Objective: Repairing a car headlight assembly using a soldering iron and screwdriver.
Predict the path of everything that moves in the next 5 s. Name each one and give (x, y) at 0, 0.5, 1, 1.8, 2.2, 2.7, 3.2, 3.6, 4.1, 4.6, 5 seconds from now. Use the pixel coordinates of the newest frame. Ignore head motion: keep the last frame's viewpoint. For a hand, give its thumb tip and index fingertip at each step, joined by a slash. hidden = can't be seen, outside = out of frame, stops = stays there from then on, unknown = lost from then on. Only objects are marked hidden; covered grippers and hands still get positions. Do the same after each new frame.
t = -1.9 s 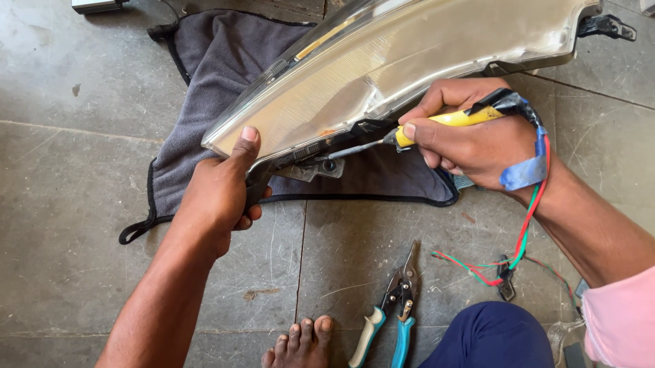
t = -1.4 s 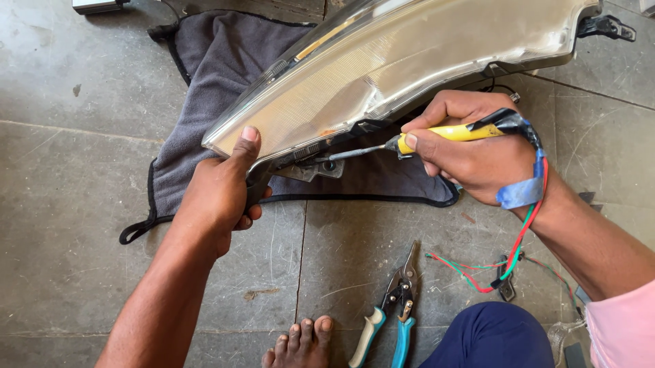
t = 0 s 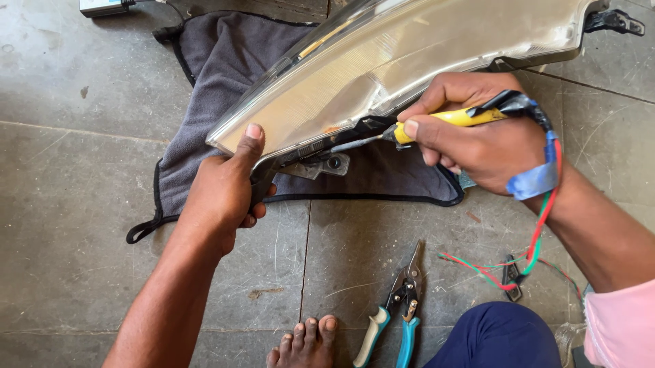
yellow soldering iron: (425, 127) (422, 143) (420, 138) (430, 142) (417, 172) (425, 174) (442, 176) (429, 195) (427, 205) (417, 207) (423, 202)
right hand: (410, 127)/(409, 128) (414, 144)/(408, 142) (408, 137)/(407, 139) (420, 138)/(417, 146) (404, 167)/(401, 171) (411, 167)/(413, 168) (431, 162)/(429, 179) (436, 176)/(423, 195) (435, 187)/(421, 202) (426, 188)/(408, 201) (414, 190)/(410, 191)

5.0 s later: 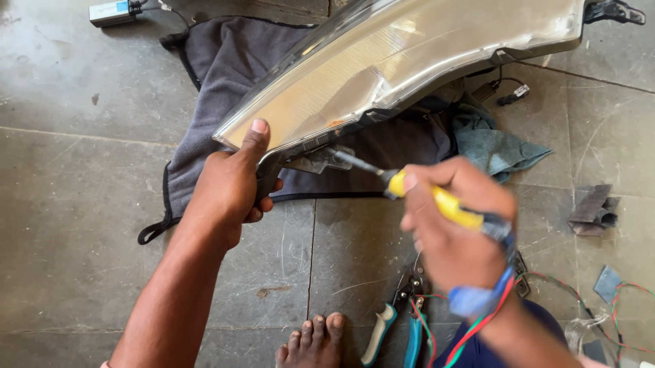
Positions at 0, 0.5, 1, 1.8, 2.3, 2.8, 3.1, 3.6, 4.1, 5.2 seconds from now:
yellow soldering iron: (420, 192) (421, 198) (439, 182) (414, 189) (425, 191) (439, 187) (440, 182) (440, 180) (437, 180) (434, 190)
left hand: (259, 120)/(276, 170) (256, 119)/(271, 160) (251, 118)/(267, 154) (262, 104)/(224, 106) (263, 102)/(235, 109) (279, 108)/(242, 116) (283, 112)/(249, 117) (282, 114)/(246, 120) (285, 114)/(251, 121) (285, 113)/(244, 125)
right hand: (410, 180)/(407, 182) (417, 205)/(415, 186) (474, 203)/(433, 175) (404, 204)/(410, 174) (412, 199)/(424, 175) (427, 192)/(441, 173) (430, 187)/(444, 169) (432, 186)/(443, 167) (428, 188)/(440, 167) (425, 196)/(434, 174)

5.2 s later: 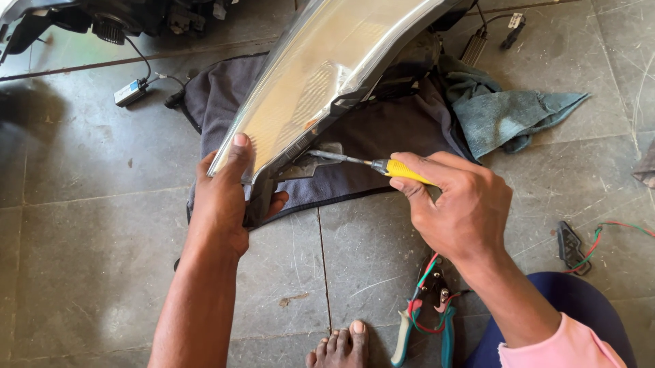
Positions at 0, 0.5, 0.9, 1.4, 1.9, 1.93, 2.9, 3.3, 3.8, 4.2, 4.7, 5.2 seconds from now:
yellow soldering iron: (401, 171) (401, 162) (400, 159) (400, 158) (400, 157) (400, 157) (407, 161) (398, 165) (398, 169) stops
left hand: (239, 133)/(227, 151) (239, 135)/(224, 151) (240, 135)/(235, 148) (243, 136)/(236, 149) (244, 140)/(231, 153) (244, 139)/(234, 153) (241, 139)/(244, 150) stops
right hand: (393, 179)/(397, 154) (392, 170)/(394, 146) (394, 165)/(396, 144) (394, 163)/(395, 142) (395, 164)/(397, 141) (395, 164)/(397, 141) (397, 167)/(402, 147) (388, 172)/(392, 149) (397, 178)/(394, 153) stops

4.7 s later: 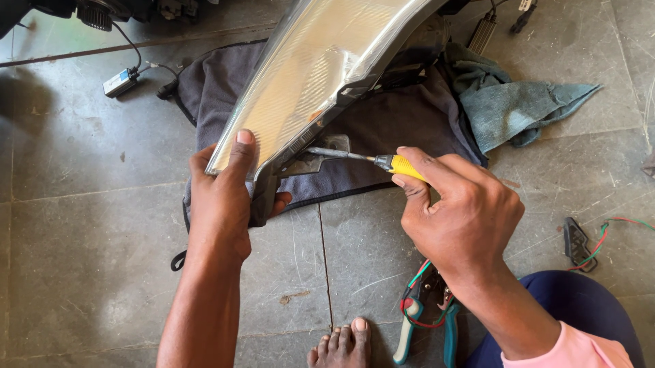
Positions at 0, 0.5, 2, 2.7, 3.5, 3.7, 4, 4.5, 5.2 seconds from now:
yellow soldering iron: (404, 166) (404, 165) (409, 164) (408, 162) (408, 161) (414, 158) (414, 156) stops
left hand: (243, 128)/(251, 144) (243, 128)/(246, 145) (239, 130)/(233, 144) (239, 130)/(229, 144) (239, 131)/(232, 144) (241, 129)/(240, 142) (240, 131)/(228, 146) stops
right hand: (399, 176)/(403, 151) (404, 175)/(402, 149) (403, 171)/(406, 144) (404, 169)/(407, 144) (407, 169)/(408, 142) (408, 166)/(412, 141) (408, 163)/(415, 138) (410, 158)/(414, 135) (413, 156)/(417, 133)

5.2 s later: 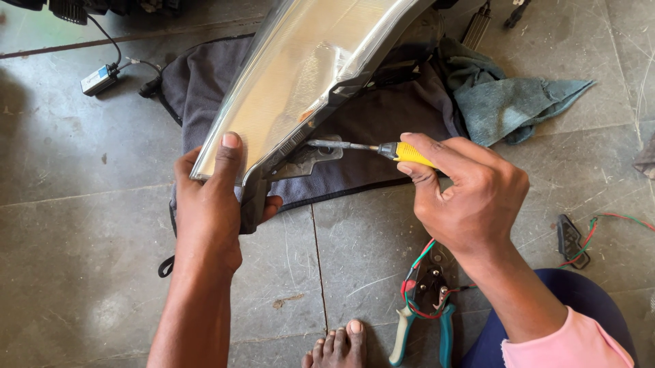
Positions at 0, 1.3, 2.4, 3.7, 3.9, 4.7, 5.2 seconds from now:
car headlight with yellowed lens: (336, 39) (335, 39) (335, 39) (316, 29) (316, 30) (314, 28) (308, 31)
yellow soldering iron: (409, 153) (411, 152) (411, 152) (391, 94) (385, 94) (386, 95) (356, 116)
left hand: (227, 134)/(214, 150) (227, 134)/(213, 151) (226, 133)/(226, 150) (209, 135)/(204, 149) stops
right hand: (404, 156)/(409, 133) (405, 157)/(408, 131) (402, 161)/(408, 133) (393, 93)/(425, 91) (387, 91)/(416, 74) (391, 92)/(425, 89) (368, 112)/(391, 108)

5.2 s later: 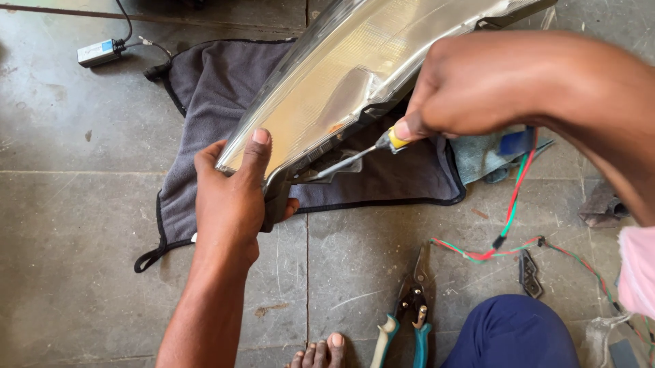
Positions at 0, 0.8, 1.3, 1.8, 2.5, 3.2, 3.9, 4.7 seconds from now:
car headlight with yellowed lens: (372, 57) (376, 54) (384, 51) (386, 50) (386, 52) (389, 50) (371, 60) (351, 66)
yellow soldering iron: (397, 138) (417, 125) (440, 138) (418, 192) (444, 166) (423, 194) outside (639, 219)
left hand: (262, 128)/(234, 140) (261, 128)/(233, 142) (260, 129)/(227, 141) (260, 128)/(232, 141) (260, 130)/(233, 143) (262, 128)/(231, 143) (242, 136)/(224, 149) (229, 140)/(237, 155)
right hand: (412, 137)/(427, 136) (435, 130)/(446, 117) (442, 148)/(435, 137) (426, 194)/(426, 166) (441, 172)/(449, 148) (420, 201)/(424, 185) outside (579, 147)/(574, 136)

